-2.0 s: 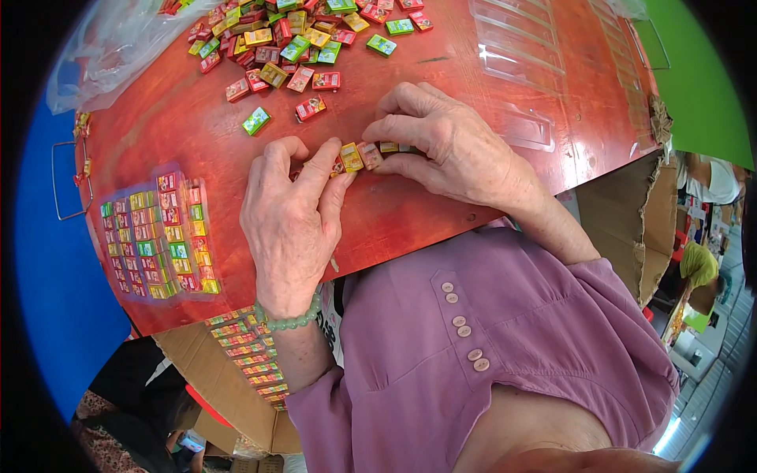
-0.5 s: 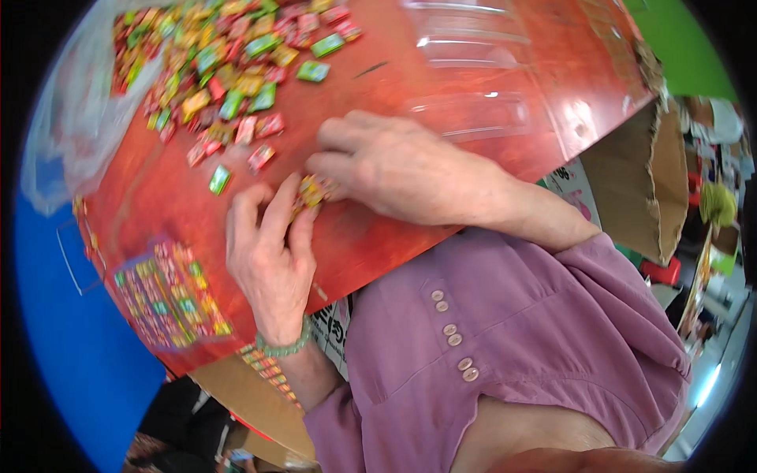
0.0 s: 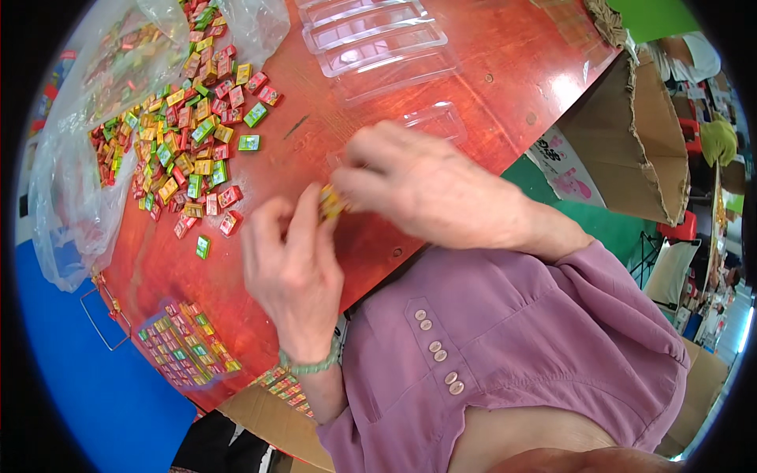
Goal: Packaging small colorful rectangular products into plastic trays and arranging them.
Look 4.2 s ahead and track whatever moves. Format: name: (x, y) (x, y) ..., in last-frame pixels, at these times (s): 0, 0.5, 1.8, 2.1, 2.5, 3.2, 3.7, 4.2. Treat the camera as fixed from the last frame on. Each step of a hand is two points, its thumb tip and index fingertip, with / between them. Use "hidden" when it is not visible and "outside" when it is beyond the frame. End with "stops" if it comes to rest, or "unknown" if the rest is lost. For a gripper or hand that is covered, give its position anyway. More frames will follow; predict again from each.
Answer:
row of small colorful boxes: (332, 201) (404, 145) (394, 142) (383, 193) (262, 285) (215, 295) (215, 304) (215, 313)
clear plastic tray: (416, 127) (416, 127) (394, 143) (390, 187) (267, 280) (217, 293) (216, 303) (215, 313)
left hand: (323, 222)/(313, 188) (389, 170)/(380, 135) (405, 207)/(351, 147) (392, 220)/(362, 175) (292, 292)/(253, 280) (244, 298)/(220, 283) (225, 272)/(193, 262) (228, 224)/(201, 211)
right hand: (367, 204)/(348, 182) (420, 158)/(407, 124) (429, 207)/(415, 118) (428, 244)/(399, 157) (325, 268)/(267, 214) (238, 250)/(206, 227) (323, 273)/(269, 241) (301, 244)/(268, 202)

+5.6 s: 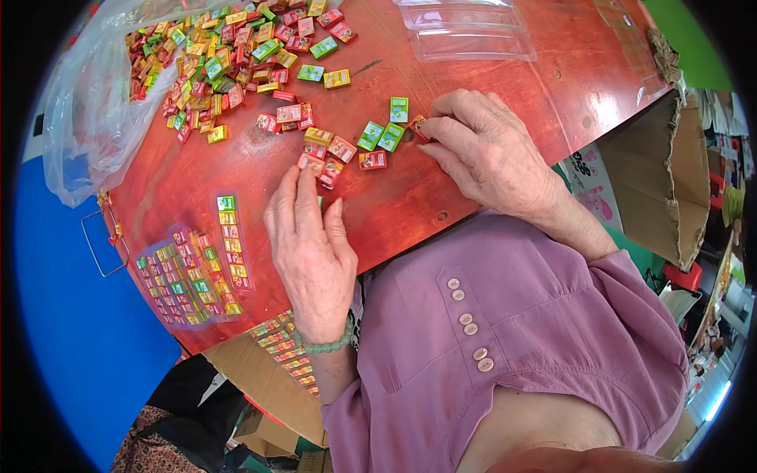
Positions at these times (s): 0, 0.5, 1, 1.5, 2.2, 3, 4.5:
small green box: (319, 203) (329, 199) (332, 199) (337, 202) (344, 205) (350, 203) hidden
small green box: (399, 109) (396, 109) (361, 111) stops
small green box: (370, 135) (370, 135) (370, 135) (370, 135) (370, 135) (370, 135) (368, 179)
small green box: (390, 137) (390, 137) (379, 141) (401, 172) (393, 179) hidden hidden
small red box: (373, 160) (373, 160) (373, 160) (383, 183) (381, 203) (398, 192) hidden
small red box: (330, 174) (330, 174) (330, 174) (353, 196) (351, 190) (368, 170) (358, 197)
small red box: (419, 127) (417, 139) hidden hidden (410, 174) hidden hidden
left hand: (328, 202)/(303, 164) (335, 219)/(312, 192) (349, 193)/(322, 175) (351, 208)/(344, 185) (353, 207)/(339, 177) (360, 203)/(349, 163) (360, 211)/(340, 181)
right hand: (435, 148)/(427, 126) (414, 154)/(402, 122) (393, 154)/(375, 126) (421, 178)/(392, 161) (404, 209)/(378, 193) (415, 205)/(400, 177) (394, 202)/(369, 163)

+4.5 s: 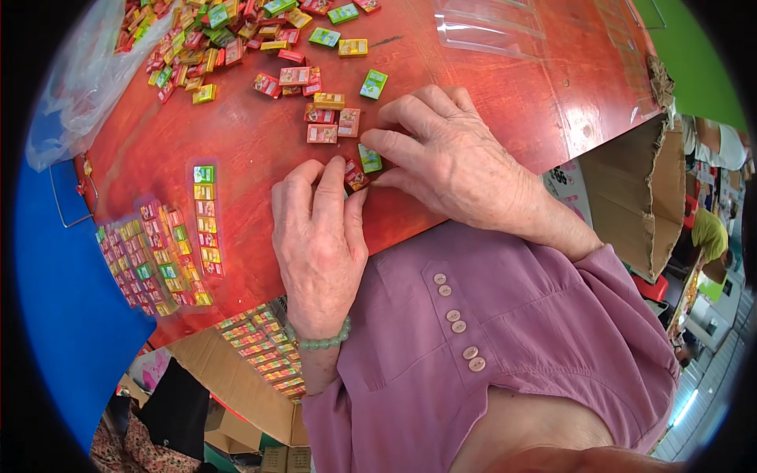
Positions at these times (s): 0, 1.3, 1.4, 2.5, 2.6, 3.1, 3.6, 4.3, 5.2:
small green box: hidden hidden hidden (352, 189) (352, 189) (350, 192) (373, 174) hidden hidden
small green box: (374, 84) (374, 84) (374, 84) (367, 88) (365, 85) (453, 119) hidden hidden hidden
small green box: (370, 157) (388, 151) (392, 153) (380, 166) (380, 166) (380, 166) (405, 156) (480, 45) (481, 32)
small green box: hidden hidden hidden (413, 146) (413, 146) (413, 146) (455, 100) (505, 47) (506, 39)
small red box: hidden hidden hidden (396, 155) (396, 155) (396, 155) (438, 104) (490, 45) (492, 37)
small red box: (355, 176) hidden hidden (365, 177) (365, 177) (365, 177) (389, 163) hidden (467, 29)
small red box: hidden hidden hidden hidden (432, 142) (432, 142) hidden hidden (521, 42)
left hand: (353, 193)/(337, 157) (382, 171)/(368, 154) (386, 172)/(371, 155) (378, 191)/(347, 145) (376, 198)/(338, 147) (370, 200)/(343, 155) (372, 189)/(359, 154) (457, 60)/(462, 30) (449, 77)/(443, 29)
right hand: (390, 186)/(371, 141) (415, 151)/(399, 122) (417, 149)/(401, 123) (372, 103)/(361, 72) (371, 97)/(361, 69) (456, 131)/(437, 100) (420, 172)/(404, 134) (502, 69)/(506, 42) (509, 85)/(516, 46)

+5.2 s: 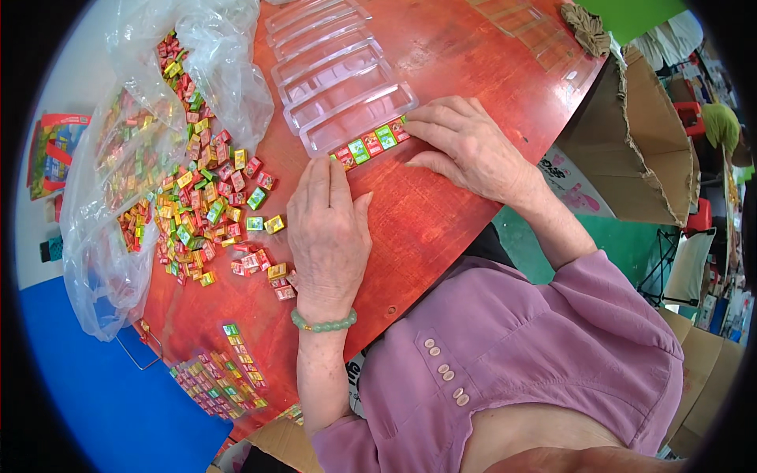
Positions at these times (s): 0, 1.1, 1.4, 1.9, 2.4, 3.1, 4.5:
clear plastic tray: (370, 143) (355, 304) (298, 335) (244, 328) (254, 364) stops
left hand: (362, 196)/(334, 161) (366, 326)/(342, 312) (312, 353)/(292, 350) (264, 344)/(244, 341) (256, 426)/(239, 432) (252, 419)/(240, 416) (279, 367)/(253, 370)
right hand: (418, 169)/(406, 127) (398, 304)/(367, 291) (385, 317)/(347, 306) (389, 310)/(364, 296) (213, 368)/(202, 331) (213, 374)/(213, 346) (260, 330)/(243, 336)

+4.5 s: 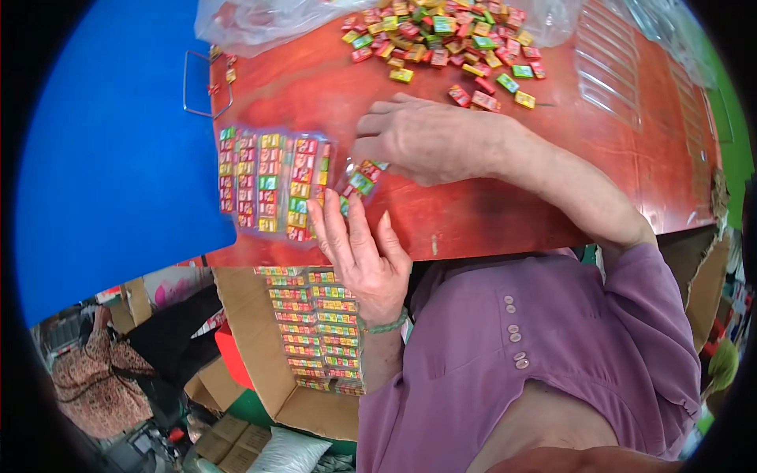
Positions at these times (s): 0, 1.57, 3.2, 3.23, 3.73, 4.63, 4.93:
clear plastic tray: (361, 183) (299, 183) (306, 187) stops
small green box: (507, 83) (507, 83) (507, 83) (507, 83) (530, 110) (566, 162) (562, 168)
small yellow box: (525, 99) (525, 99) (525, 99) (525, 99) (525, 99) (556, 163) (553, 167)
small yellow box: hidden hidden (468, 128) (469, 128) (487, 159) (475, 171) (467, 178)
left hand: (381, 214)/(352, 194) (314, 224)/(268, 216) (485, 155)/(478, 122) (486, 157)/(479, 123) (475, 172)/(486, 147) (470, 178)/(480, 154) (463, 186)/(472, 161)
right hand: (396, 163)/(370, 155) (323, 166)/(298, 131) (556, 139)/(549, 110) (556, 137)/(549, 110) (550, 140)/(534, 115) (560, 178)/(558, 149) (549, 182)/(546, 154)

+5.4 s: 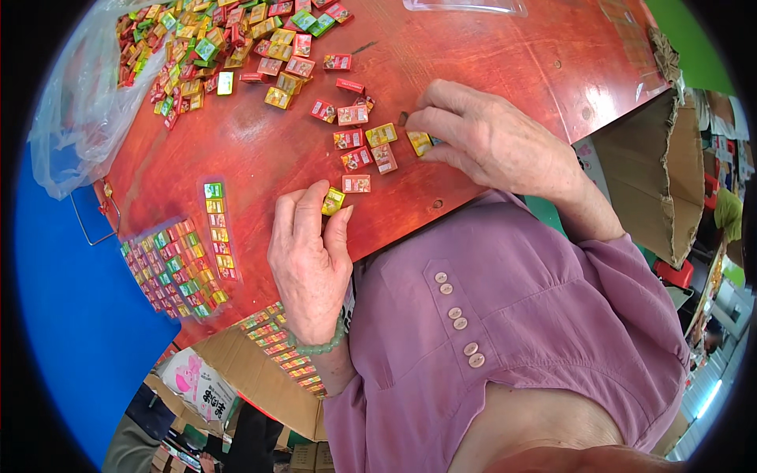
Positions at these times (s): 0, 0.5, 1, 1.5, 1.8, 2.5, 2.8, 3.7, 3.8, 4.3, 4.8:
small green box: (434, 141) (424, 151) (413, 161) (416, 169) (416, 169) (416, 169) (416, 169) (416, 169) (416, 169) (416, 169) (419, 163)
small yellow box: (419, 143) (413, 152) (408, 162) (402, 172) stops
small pink box: (383, 158) (381, 166) (383, 188) stops
small pink box: (356, 183) (363, 180) (365, 190) (365, 195) stops
small yellow box: (332, 201) (346, 194) (354, 201) (352, 203) (352, 204) (352, 204) (352, 204) (352, 204) (352, 204) (352, 199) (352, 194)
small red box: (348, 140) (348, 140) (348, 140) (348, 140) (321, 139) (333, 145) (332, 145) (418, 125) (432, 129) (440, 146) (438, 195)
small red box: (356, 158) (356, 158) (356, 158) (356, 158) (339, 155) (341, 154) (343, 149) (428, 124) (443, 128) (454, 143) (443, 150)
left hand: (343, 214)/(323, 185) (370, 200)/(330, 179) (369, 203)/(345, 179) (375, 203)/(344, 173) (335, 169)/(306, 134) (332, 170)/(321, 139) (328, 171)/(321, 140) (382, 213)/(335, 169) (387, 210)/(346, 165) (392, 202)/(371, 161) (398, 193)/(383, 159)
right hand: (431, 158)/(414, 127) (397, 185)/(379, 147) (400, 201)/(383, 172) (386, 165)/(361, 131) (376, 147)/(354, 125) (360, 166)/(336, 126) (358, 158)/(339, 125) (436, 135)/(418, 106) (449, 139)/(432, 111) (458, 155)/(441, 127) (459, 203)/(439, 177)

